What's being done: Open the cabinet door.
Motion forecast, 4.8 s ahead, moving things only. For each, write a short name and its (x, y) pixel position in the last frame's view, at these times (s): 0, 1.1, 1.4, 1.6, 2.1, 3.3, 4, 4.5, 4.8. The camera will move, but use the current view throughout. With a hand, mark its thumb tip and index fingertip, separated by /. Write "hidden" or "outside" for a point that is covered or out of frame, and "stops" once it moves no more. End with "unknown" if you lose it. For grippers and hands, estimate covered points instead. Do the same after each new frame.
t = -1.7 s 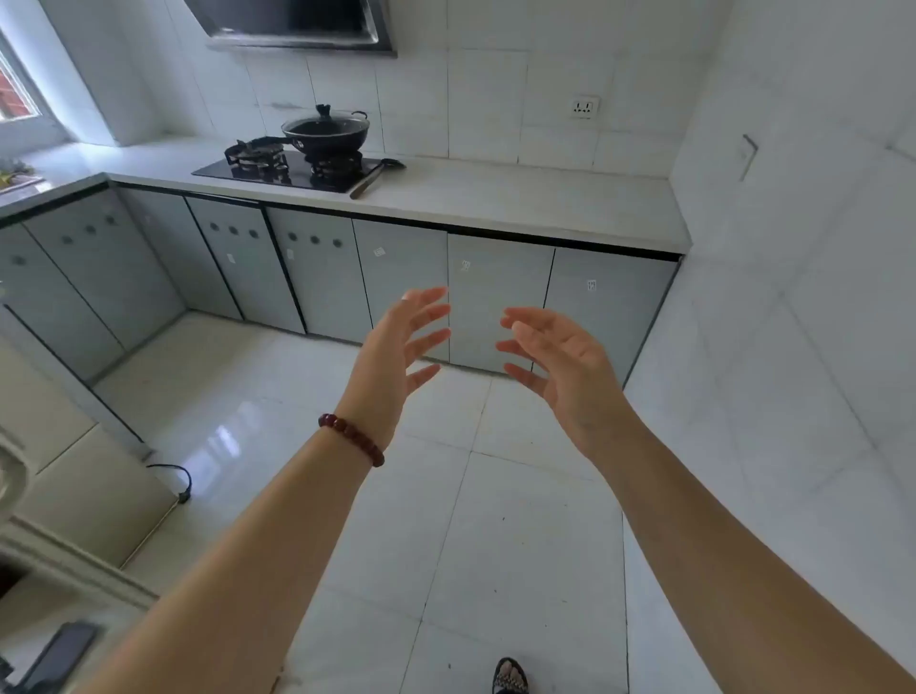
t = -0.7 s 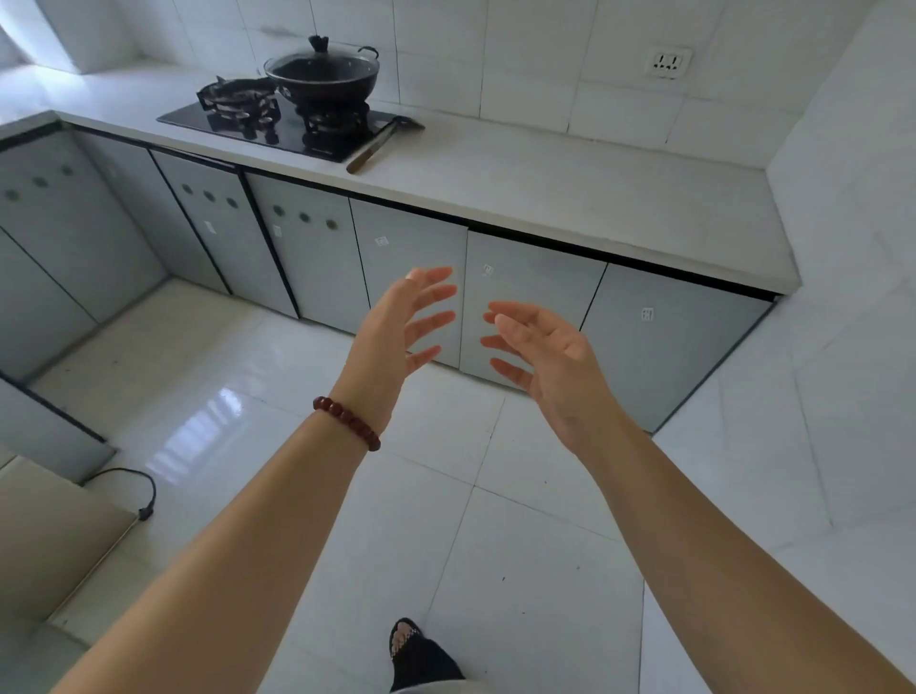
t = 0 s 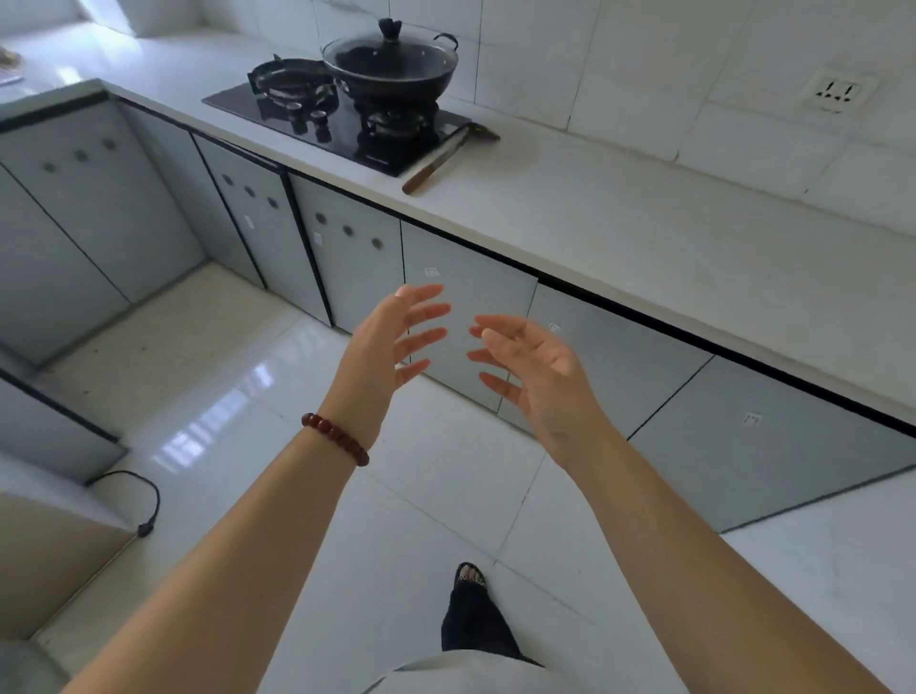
left hand: (408, 287)/(447, 289) (213, 93)/(242, 100) (152, 83)/(180, 90) (112, 58)/(141, 65) (43, 26)/(69, 37) outside outside outside outside
right hand: (482, 334)/(473, 323) (264, 107)/(257, 108) (200, 85)/(194, 90) (160, 62)/(153, 65) (92, 36)/(85, 40) outside outside outside (74, 5)/(81, 8)

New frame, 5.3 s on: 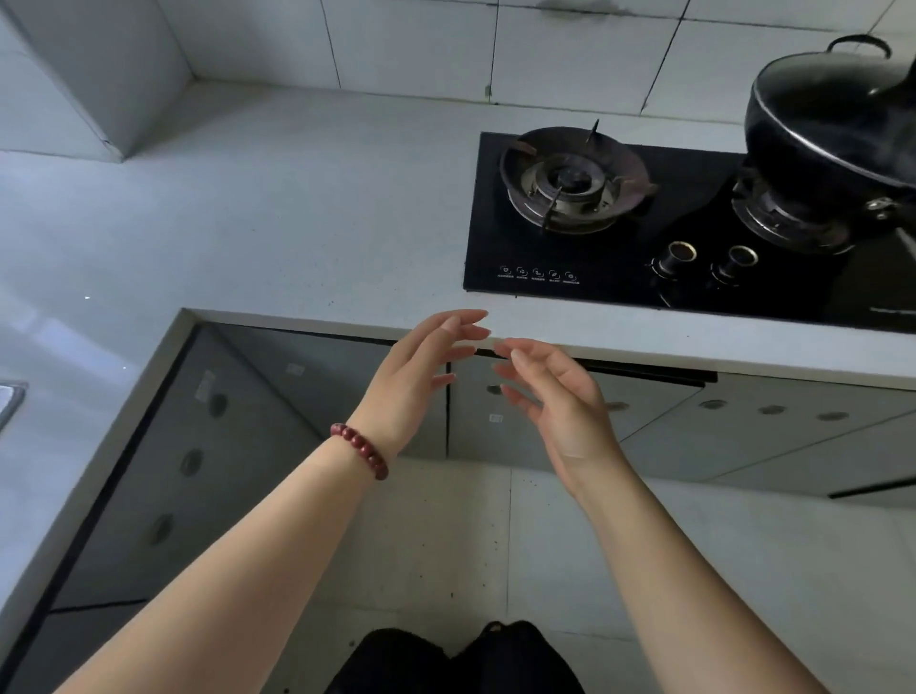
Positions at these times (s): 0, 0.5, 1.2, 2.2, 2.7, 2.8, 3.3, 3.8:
gray cabinet door: (336, 393) (336, 393) (336, 393) (358, 396) (355, 412) (356, 417) (362, 439) (362, 462)
left hand: (454, 317)/(493, 313) (427, 393)/(449, 380) (424, 402)/(438, 379) (441, 401)/(450, 357) (434, 417)/(437, 373) (432, 423)/(435, 381) (426, 416)/(428, 367) (422, 439)/(422, 400)
right hand: (511, 356)/(503, 347) (464, 401)/(457, 393) (458, 393)/(455, 379) (463, 382)/(461, 367) (461, 388)/(459, 371) (458, 388)/(456, 372) (477, 387)/(450, 374) (471, 392)/(440, 384)

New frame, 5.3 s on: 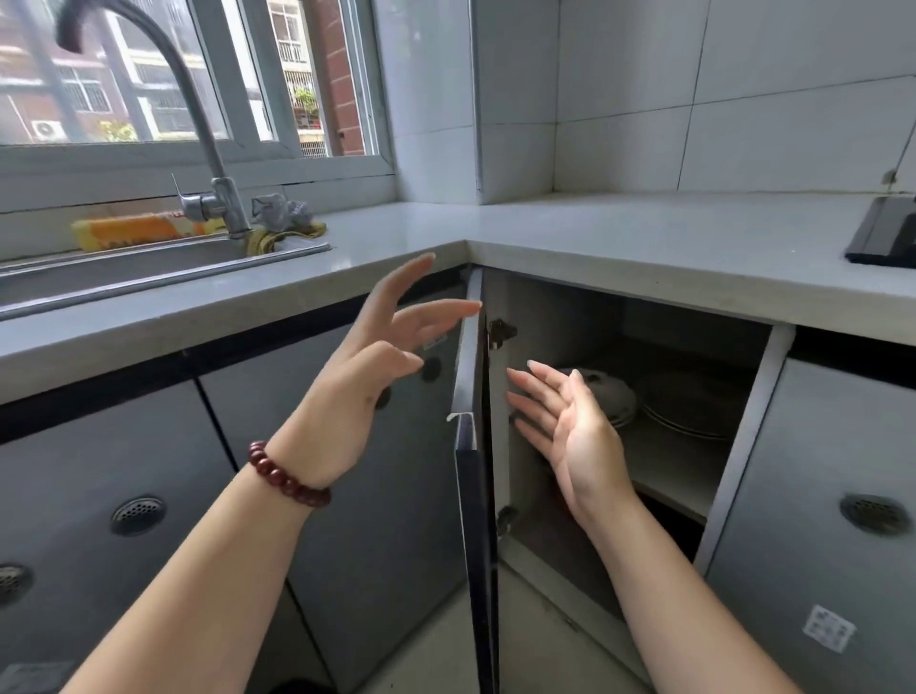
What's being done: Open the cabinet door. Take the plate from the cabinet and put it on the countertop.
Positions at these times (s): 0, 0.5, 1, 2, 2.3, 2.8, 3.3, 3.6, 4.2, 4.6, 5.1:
gray cabinet door: (475, 479) (381, 426) stops
stack of scalloped blue-flower plates: (598, 396) (598, 396) (598, 396) (598, 396) (598, 396) (598, 396) (598, 396) (584, 401) (584, 405) (584, 418) (585, 422)
left hand: (414, 367)/(444, 267) (437, 340)/(455, 235) (484, 352)/(493, 287) (521, 358)/(546, 341) (520, 352)/(544, 340) (543, 371)/(565, 367) (526, 371)/(549, 377) (530, 367)/(552, 379) (523, 368)/(546, 382) (511, 381)/(539, 393) (507, 375)/(527, 395)
right hand: (570, 374)/(524, 362) (553, 370)/(508, 358) (566, 370)/(527, 360) (584, 388)/(569, 379) (587, 385)/(575, 377) (602, 397)/(598, 392) (641, 411)/(629, 406) (642, 409)/(636, 408) (643, 407)/(637, 411) (653, 419)/(646, 420) (644, 423)/(652, 426)

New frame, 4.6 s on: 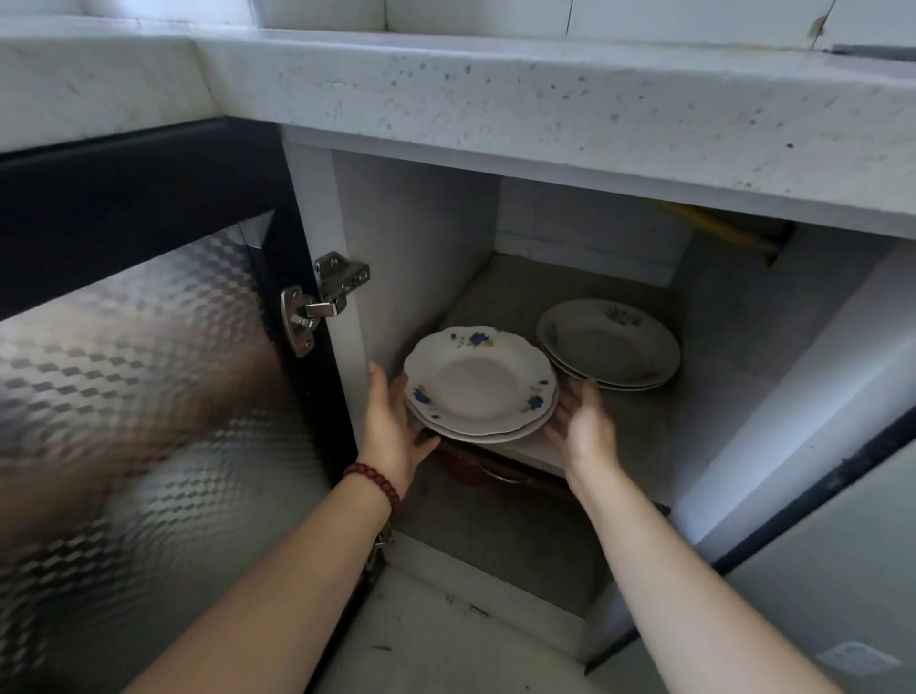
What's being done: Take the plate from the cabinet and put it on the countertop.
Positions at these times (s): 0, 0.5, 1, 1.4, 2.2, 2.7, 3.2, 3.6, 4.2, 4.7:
stack of scalloped blue-flower plates: (479, 382) (480, 386) (482, 392) (482, 400) (500, 443) (503, 466) hidden hidden outside outside
left hand: (372, 363)/(418, 367) (364, 350)/(398, 368) (386, 343)/(410, 368) (395, 348)/(416, 376) (389, 373)/(425, 400) (170, 209)/(294, 306) unknown
right hand: (584, 383)/(566, 379) (569, 387)/(572, 383) (544, 399)/(550, 386) (549, 409)/(557, 388) (583, 454)/(609, 410) (766, 510)/(760, 379) unknown

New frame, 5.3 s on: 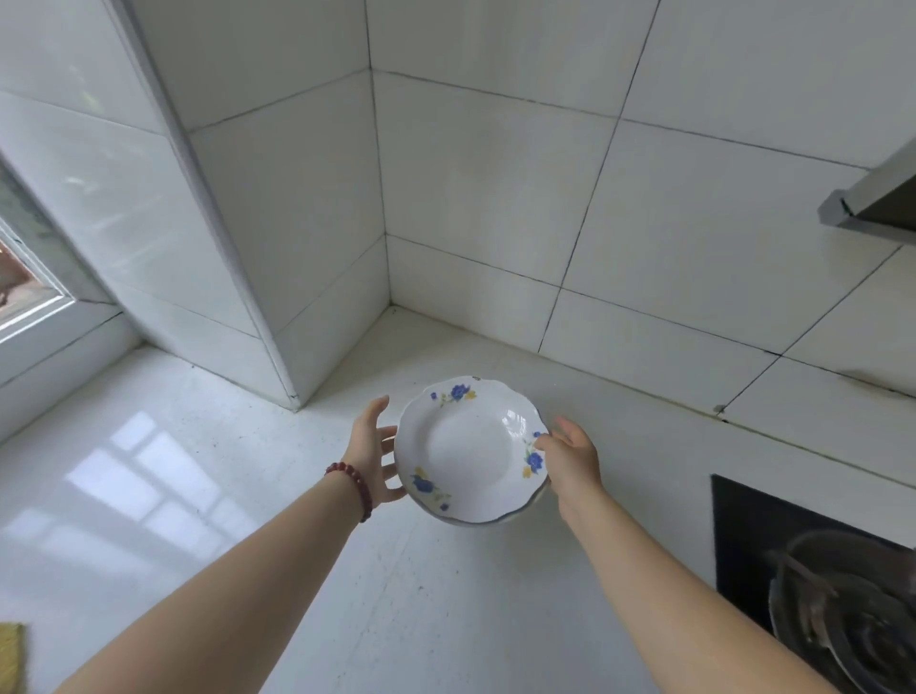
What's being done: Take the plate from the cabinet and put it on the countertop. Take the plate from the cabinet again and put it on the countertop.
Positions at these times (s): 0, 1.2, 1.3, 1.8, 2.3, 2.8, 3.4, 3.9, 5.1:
stack of scalloped blue-flower plates: (471, 449) (471, 381) stops
left hand: (390, 401)/(409, 431) (414, 343)/(425, 366) (414, 343)/(426, 365) (415, 342)/(427, 363) (423, 344)/(416, 352) (436, 356)/(442, 351) (498, 593)/(501, 555) outside unknown
right hand: (539, 442)/(557, 418) (528, 391)/(541, 364) (528, 391)/(540, 364) (529, 381)/(538, 364) (538, 358)/(537, 353) (526, 366)/(520, 363) (599, 572)/(576, 560) outside outside

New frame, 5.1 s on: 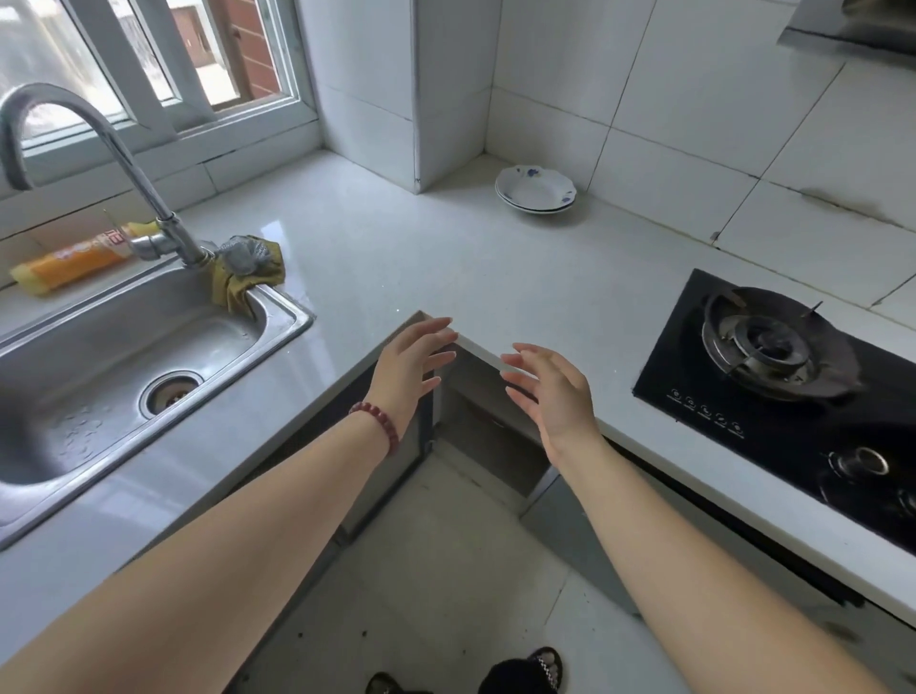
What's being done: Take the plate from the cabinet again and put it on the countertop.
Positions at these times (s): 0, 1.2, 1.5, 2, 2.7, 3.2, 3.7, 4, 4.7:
left hand: (450, 334)/(456, 319) (465, 401)/(473, 391) (476, 416)/(482, 408) (498, 418)/(506, 409) (512, 386)/(530, 387) (524, 375)/(538, 378) (534, 370)/(537, 371) (538, 372)/(544, 376) (530, 370)/(538, 377)
right hand: (525, 349)/(515, 343) (492, 413)/(489, 412) (503, 420)/(500, 421) (520, 420)/(518, 419) (560, 425)/(549, 412) (563, 417)/(555, 404) stops

